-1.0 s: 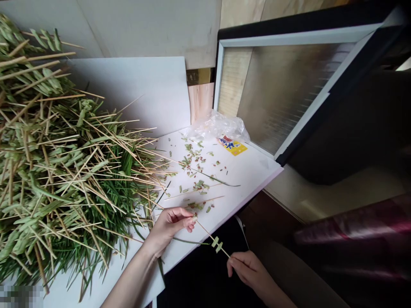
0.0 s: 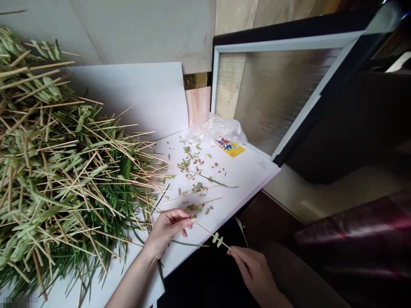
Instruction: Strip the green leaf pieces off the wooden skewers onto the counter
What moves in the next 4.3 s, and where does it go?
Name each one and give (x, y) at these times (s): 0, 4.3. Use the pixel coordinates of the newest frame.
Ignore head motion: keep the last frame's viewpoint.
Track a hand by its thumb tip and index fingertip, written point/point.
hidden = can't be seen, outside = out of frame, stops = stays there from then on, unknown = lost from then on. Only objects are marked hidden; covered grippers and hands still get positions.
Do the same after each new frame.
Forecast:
small pale green vegetable piece: (192, 219) (184, 212)
left hand: (195, 219)/(192, 222) (185, 210)/(184, 210)
right hand: (234, 252)/(227, 257) (224, 252)/(220, 261)

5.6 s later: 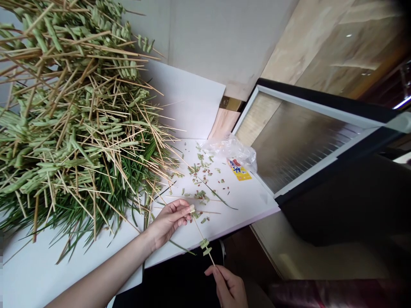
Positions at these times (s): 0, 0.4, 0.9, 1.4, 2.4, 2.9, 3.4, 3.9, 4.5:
thin wooden skewer with green pieces: (204, 242) (206, 245) (207, 252) (208, 254) (226, 242) (233, 237) (228, 239) stops
small pale green vegetable piece: (191, 209) (195, 215) (205, 238) (208, 243) (225, 235) (231, 232) (226, 234) stops
small pale green vegetable piece: hidden hidden hidden hidden hidden hidden (229, 202) (231, 210) (233, 214)
left hand: (195, 210)/(189, 209) (197, 215)/(195, 212) (205, 239)/(203, 235) (209, 247)/(204, 243) (203, 175)/(202, 176) (207, 178)/(206, 178) (233, 203)/(227, 200) (237, 210)/(229, 210) (237, 217)/(230, 215)

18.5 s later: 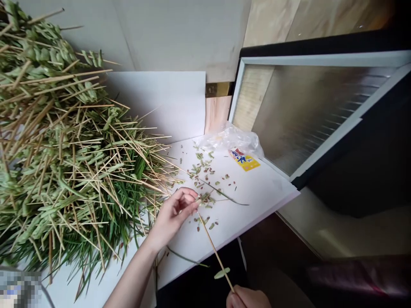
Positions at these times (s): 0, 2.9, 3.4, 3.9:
flat green vegetable piece: (198, 201) hidden hidden (226, 264)
small pale green vegetable piece: hidden hidden (214, 202) (214, 215)
left hand: (199, 203)/(197, 202) (210, 162)/(209, 161) (216, 201)/(215, 200) (216, 215)/(209, 216)

